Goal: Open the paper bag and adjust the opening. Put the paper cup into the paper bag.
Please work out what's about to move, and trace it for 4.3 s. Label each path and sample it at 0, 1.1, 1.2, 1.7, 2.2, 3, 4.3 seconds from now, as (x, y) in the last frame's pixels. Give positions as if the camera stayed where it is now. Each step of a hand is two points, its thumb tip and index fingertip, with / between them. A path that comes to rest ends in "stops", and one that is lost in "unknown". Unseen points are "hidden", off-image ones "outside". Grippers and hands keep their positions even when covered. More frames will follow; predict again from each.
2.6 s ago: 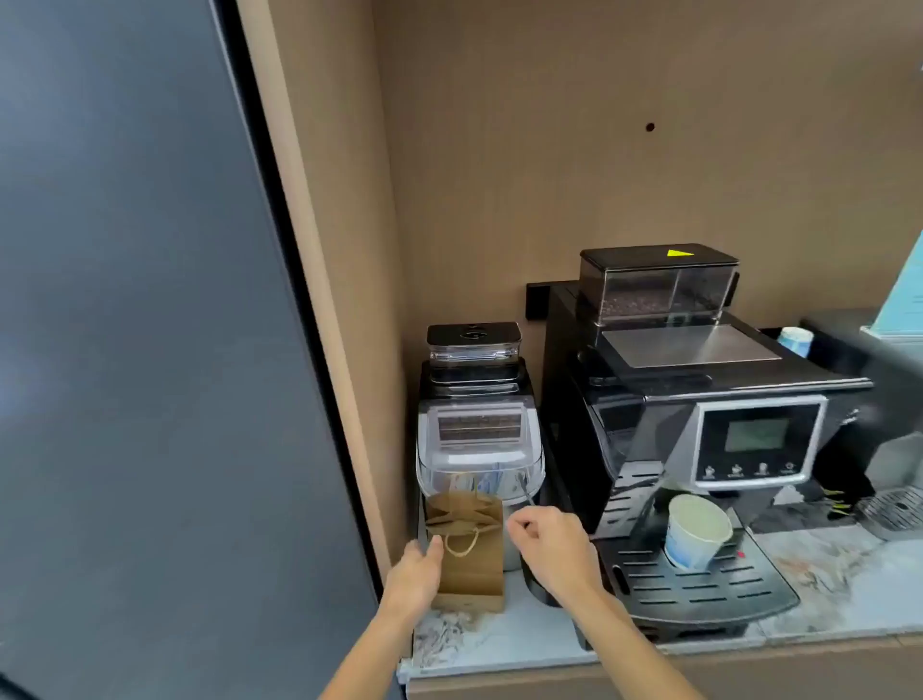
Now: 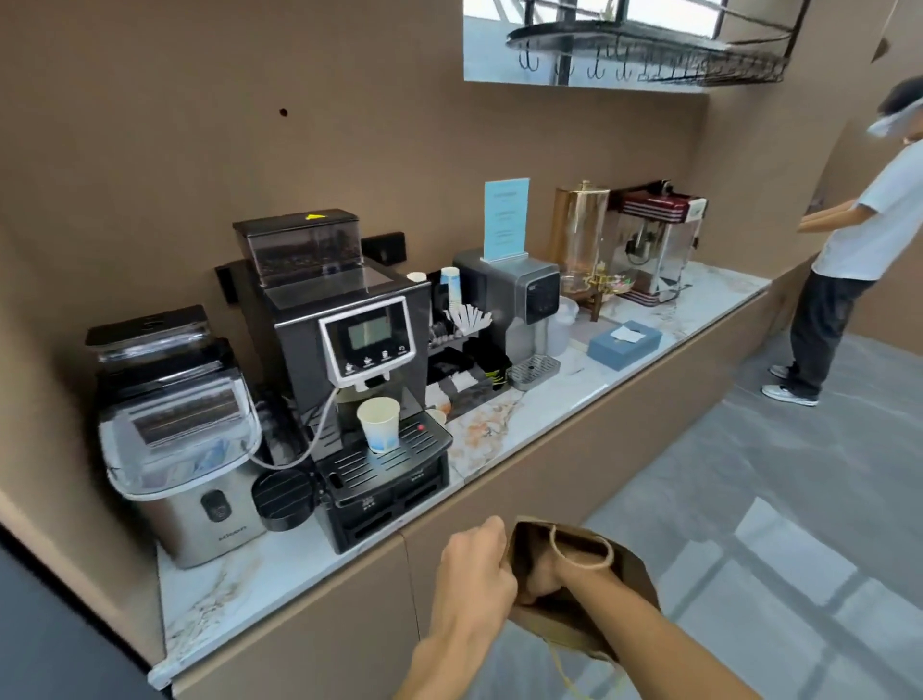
brown paper bag: (580, 595) (557, 404) (545, 396) (512, 378) (498, 373) (476, 360) (476, 356)
left hand: (484, 567)/(490, 565) (508, 396)/(515, 381) (501, 392)/(509, 376) (474, 378)/(477, 362) (471, 378)/(481, 366) (471, 368)/(453, 342) (470, 366)/(451, 341)
right hand: outside/(706, 663) (529, 428)/(525, 420) (534, 422)/(521, 416) (517, 391)/(481, 388) (499, 360)/(485, 353) (483, 355)/(475, 342) (380, 259)/(384, 258)

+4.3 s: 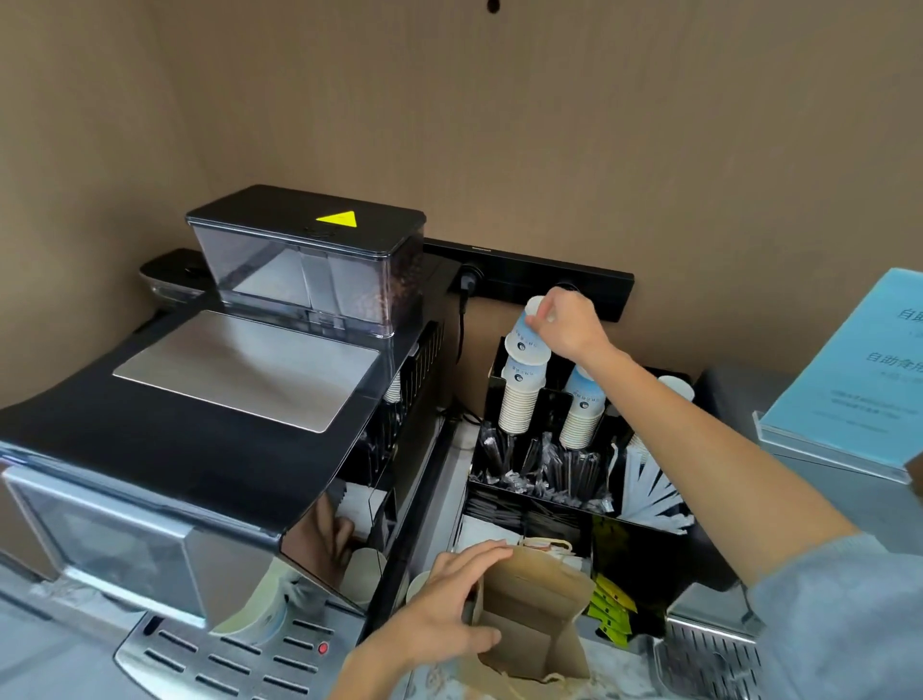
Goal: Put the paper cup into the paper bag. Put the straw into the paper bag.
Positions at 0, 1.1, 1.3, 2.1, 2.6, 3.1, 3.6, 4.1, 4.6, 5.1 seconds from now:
brown paper bag: (528, 625) (527, 621) (526, 631) (516, 653) (537, 648) (534, 632) (528, 638) (529, 628) stops
blue and white paper cup: (529, 333) (586, 501) (561, 540) (510, 586) (509, 606) (509, 625) (508, 644) stops
right hand: (529, 316)/(544, 317) (583, 565)/(602, 447) (566, 607)/(577, 496) (500, 631)/(496, 521) (514, 642)/(515, 587) (510, 647)/(502, 609) (534, 585)/(537, 601) (487, 493)/(483, 469) (504, 455)/(495, 450) (607, 377)/(606, 389)

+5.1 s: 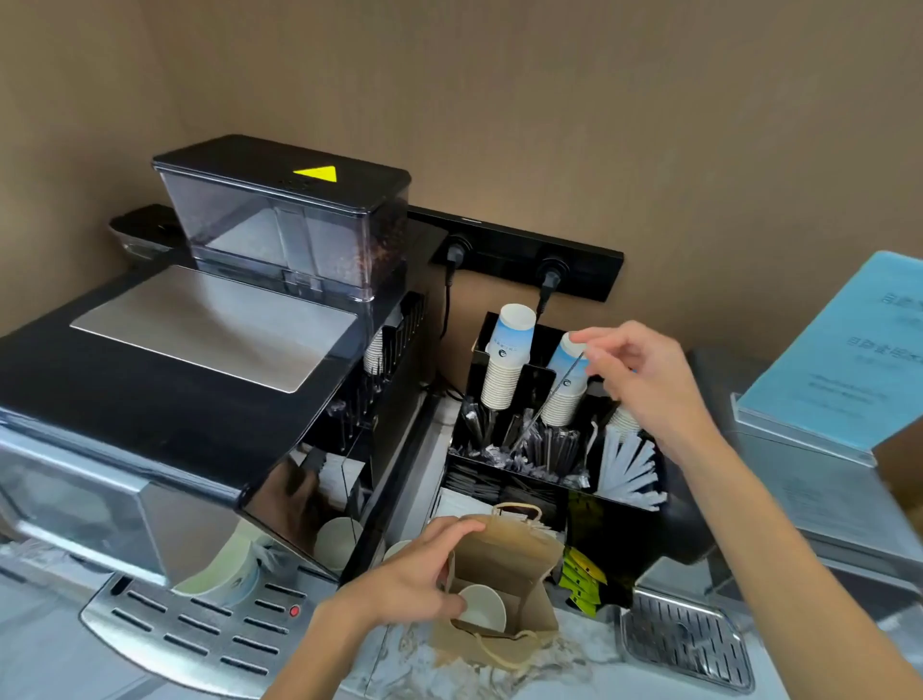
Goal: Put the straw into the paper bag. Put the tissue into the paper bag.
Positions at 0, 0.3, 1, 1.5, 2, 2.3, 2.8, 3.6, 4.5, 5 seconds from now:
brown paper bag: (499, 595) (499, 595) (495, 618) (489, 611) (496, 613) (500, 607) (504, 604) (669, 693) outside outside
blue and white paper cup: (480, 609) (480, 609) (480, 609) (480, 609) (480, 609) (480, 609) (480, 609) outside outside outside
wrapped dark straw: (549, 395) (559, 481) (488, 613) (490, 592) hidden hidden hidden hidden hidden hidden
left hand: (466, 611)/(493, 530) (463, 609)/(492, 529) (468, 617)/(493, 529) (467, 620)/(487, 531) (473, 631)/(491, 530) (472, 633)/(494, 532) (472, 635)/(500, 538) outside/(642, 604) outside/(690, 635) outside/(691, 640)
right hand: (590, 351)/(588, 362) (624, 372)/(628, 387) (500, 584)/(497, 594) (520, 542)/(490, 552) (511, 597)/(508, 605) (475, 610)/(463, 584) (536, 592)/(542, 577) outside/(709, 652) outside outside

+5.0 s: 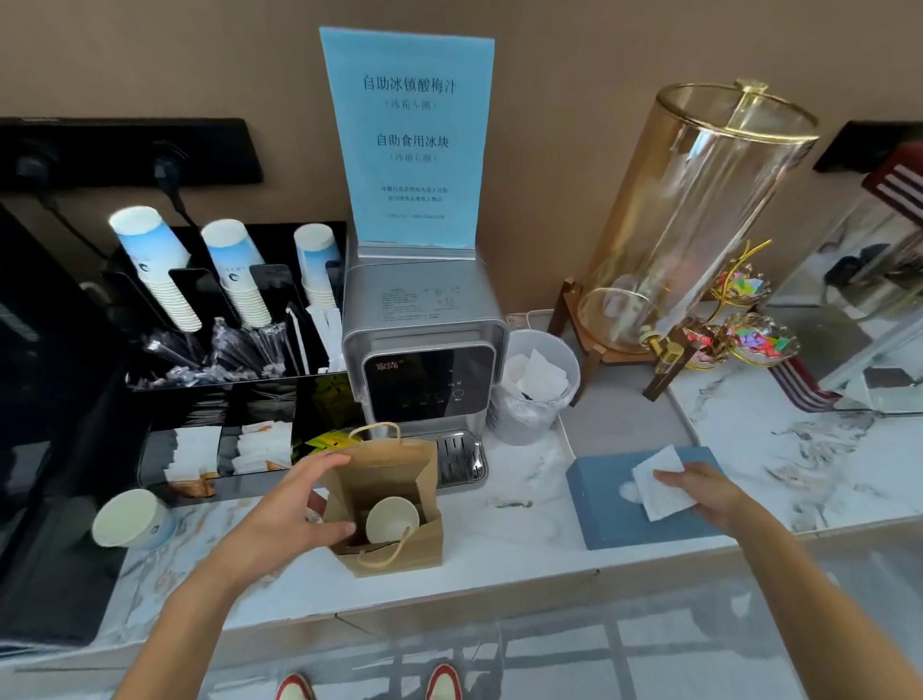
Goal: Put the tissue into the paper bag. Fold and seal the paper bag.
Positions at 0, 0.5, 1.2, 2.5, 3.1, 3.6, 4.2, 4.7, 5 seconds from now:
brown paper bag: (384, 509) (382, 510) (393, 495) (416, 508) (411, 506) (418, 512) (414, 534) stops
blue and white paper cup: (392, 521) (392, 521) (392, 521) (392, 521) (392, 521) (411, 512) hidden hidden hidden
white tissue: (662, 483) (463, 438) hidden hidden hidden hidden hidden hidden hidden
left hand: (353, 528)/(353, 459) (358, 525)/(350, 451) (365, 529)/(366, 449) (388, 525)/(390, 456) (322, 466)/(340, 438) (387, 552)/(384, 509) (359, 533)/(390, 521) (390, 529)/(399, 508) (403, 521)/(416, 507)
right hand: (657, 480)/(661, 484) (457, 422)/(449, 415) (403, 497)/(408, 492) (402, 502)/(407, 484) (568, 503)/(539, 485) (436, 561)/(435, 511) (466, 529)/(443, 521) (423, 536)/(443, 515) (408, 534)/(421, 515)

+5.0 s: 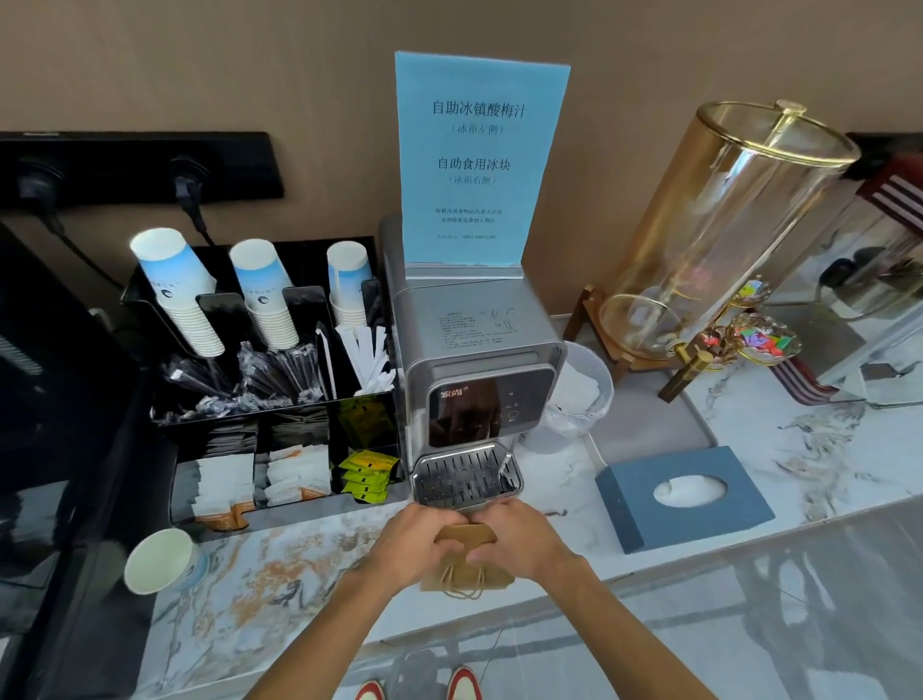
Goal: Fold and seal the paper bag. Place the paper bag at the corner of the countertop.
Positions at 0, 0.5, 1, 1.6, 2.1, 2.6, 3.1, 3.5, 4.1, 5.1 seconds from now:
brown paper bag: (467, 560) (468, 554) (468, 553) (474, 499) (530, 393) (561, 398) (922, 511) outside outside outside
left hand: (460, 544)/(470, 529) (451, 543)/(450, 538) (439, 552)/(451, 537) (444, 463)/(452, 474) (488, 326)/(505, 313) (552, 325)/(573, 321) (901, 427)/(897, 425) outside outside outside
right hand: (465, 557)/(472, 535) (485, 545)/(496, 539) (505, 548)/(502, 524) (527, 476)/(517, 469) (604, 340)/(584, 343) (665, 338)/(648, 361) outside outside outside outside

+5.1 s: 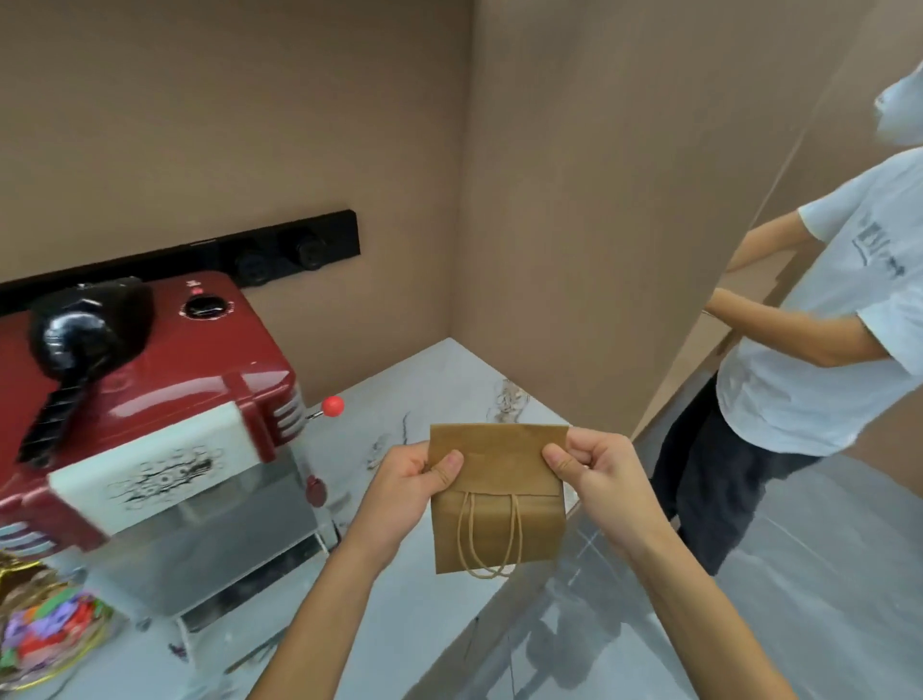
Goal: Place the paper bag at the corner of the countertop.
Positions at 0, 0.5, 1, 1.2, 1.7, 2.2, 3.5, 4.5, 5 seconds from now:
brown paper bag: (498, 497) (511, 406) (455, 397) (453, 415) (464, 431) (458, 436) (460, 434) stops
left hand: (460, 449)/(478, 453) (477, 394)/(492, 388) (439, 405)/(443, 396) (435, 430)/(439, 423) (429, 423)/(431, 427) (430, 425)/(430, 432) (435, 429)/(440, 430) stops
right hand: (543, 447)/(587, 474) (532, 379)/(570, 375) (471, 384)/(469, 384) (463, 405)/(467, 400) (452, 415)/(452, 418) (457, 407)/(449, 418) (476, 403)/(471, 415) (484, 412)/(460, 412) (470, 403)/(456, 406)

